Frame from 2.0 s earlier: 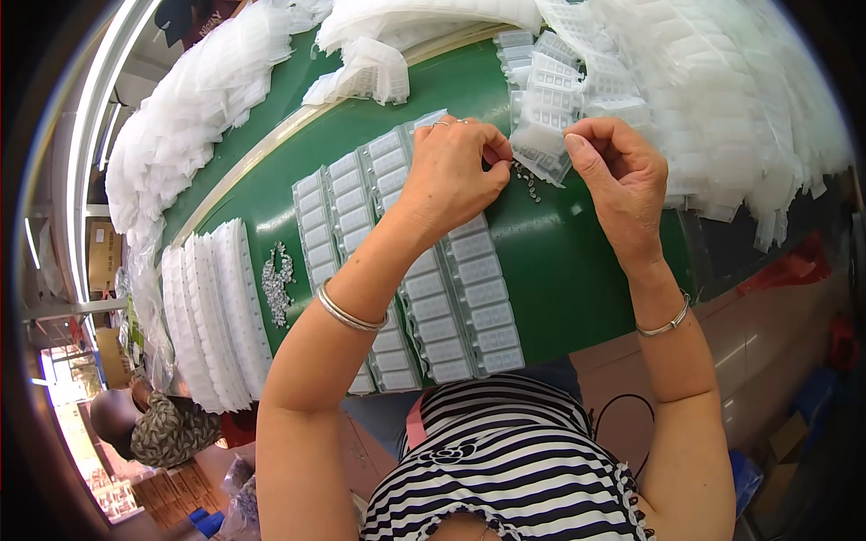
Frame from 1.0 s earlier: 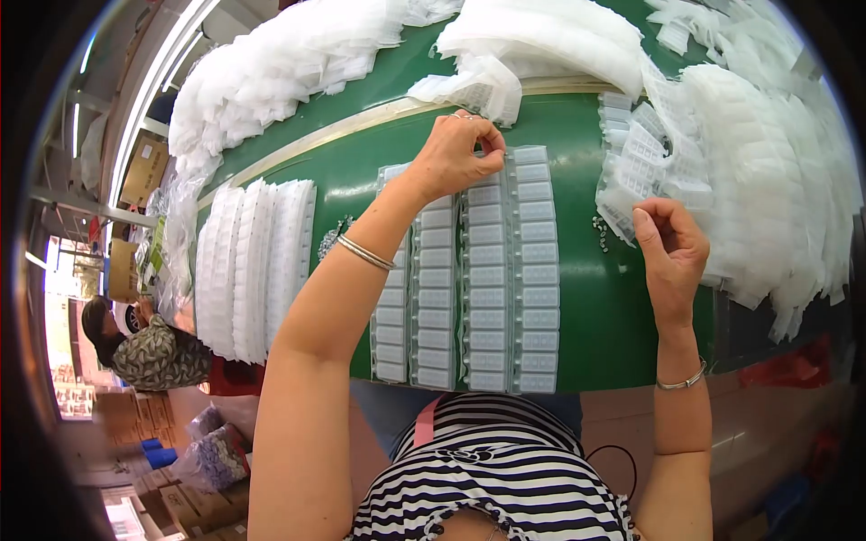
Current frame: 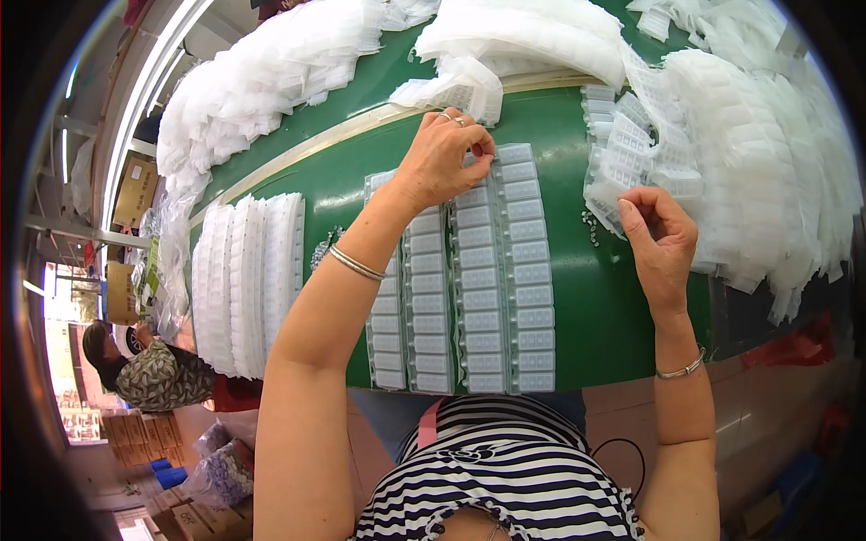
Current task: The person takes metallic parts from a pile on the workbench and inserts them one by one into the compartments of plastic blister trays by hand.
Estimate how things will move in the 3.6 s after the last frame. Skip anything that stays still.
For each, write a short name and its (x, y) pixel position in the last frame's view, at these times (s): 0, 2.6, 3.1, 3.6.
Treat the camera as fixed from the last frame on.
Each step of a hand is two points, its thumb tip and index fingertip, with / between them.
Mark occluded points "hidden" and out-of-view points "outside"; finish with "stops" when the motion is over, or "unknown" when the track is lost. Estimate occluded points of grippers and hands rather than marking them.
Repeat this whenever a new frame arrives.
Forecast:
left hand: (483, 158)/(485, 157) (485, 160)/(490, 156) (489, 157)/(492, 155) (568, 205)/(574, 201)

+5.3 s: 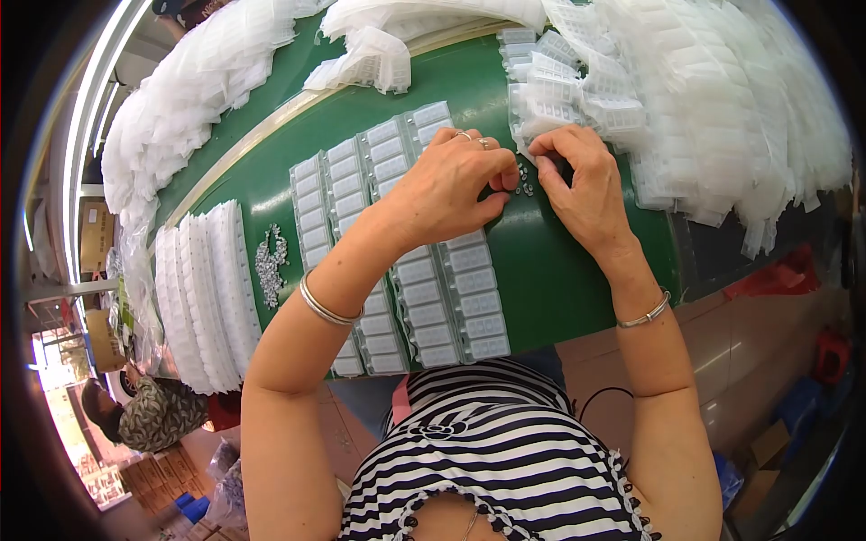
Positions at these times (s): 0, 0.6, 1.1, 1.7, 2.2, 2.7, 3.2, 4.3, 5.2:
small metallic part: hidden hidden (497, 180) hidden hidden (452, 165) (398, 161) (407, 133) hidden
left hand: (496, 198)/(498, 194) (508, 184)/(508, 185) (481, 169)/(480, 169) (493, 179)/(497, 173) (489, 167)/(484, 171) (441, 174)/(446, 175) (391, 172)/(398, 172) (345, 145)/(354, 143) (319, 170)/(331, 161)
right hand: (545, 166)/(538, 157) (544, 166)/(537, 157) (543, 168)/(537, 161) (543, 168)/(537, 161) (542, 168)/(534, 160) (461, 186)/(451, 166) (415, 181)/(401, 163) (422, 135)/(412, 133) (410, 134)/(409, 132)

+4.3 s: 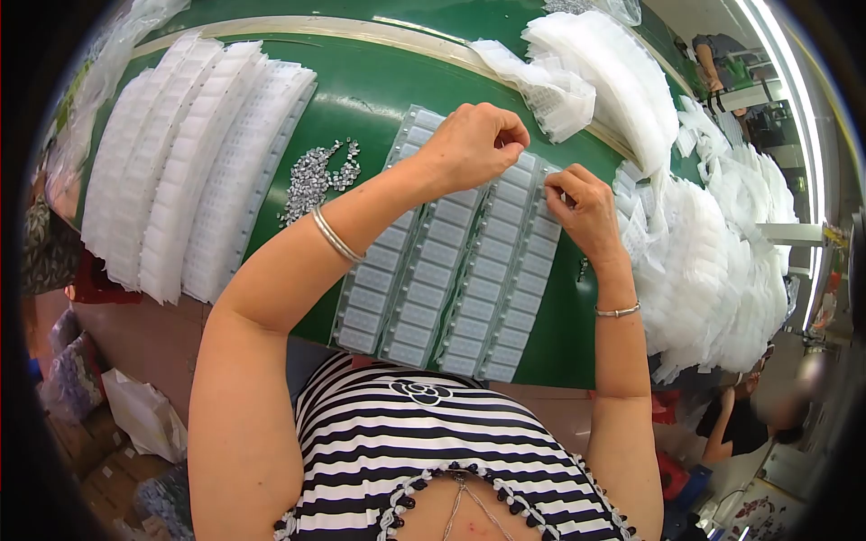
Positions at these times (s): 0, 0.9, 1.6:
left hand: (512, 153)/(514, 155) (490, 157)/(498, 157) (540, 184)/(539, 186)
right hand: (553, 192)/(550, 187) (542, 181)/(541, 178) (611, 225)/(612, 219)

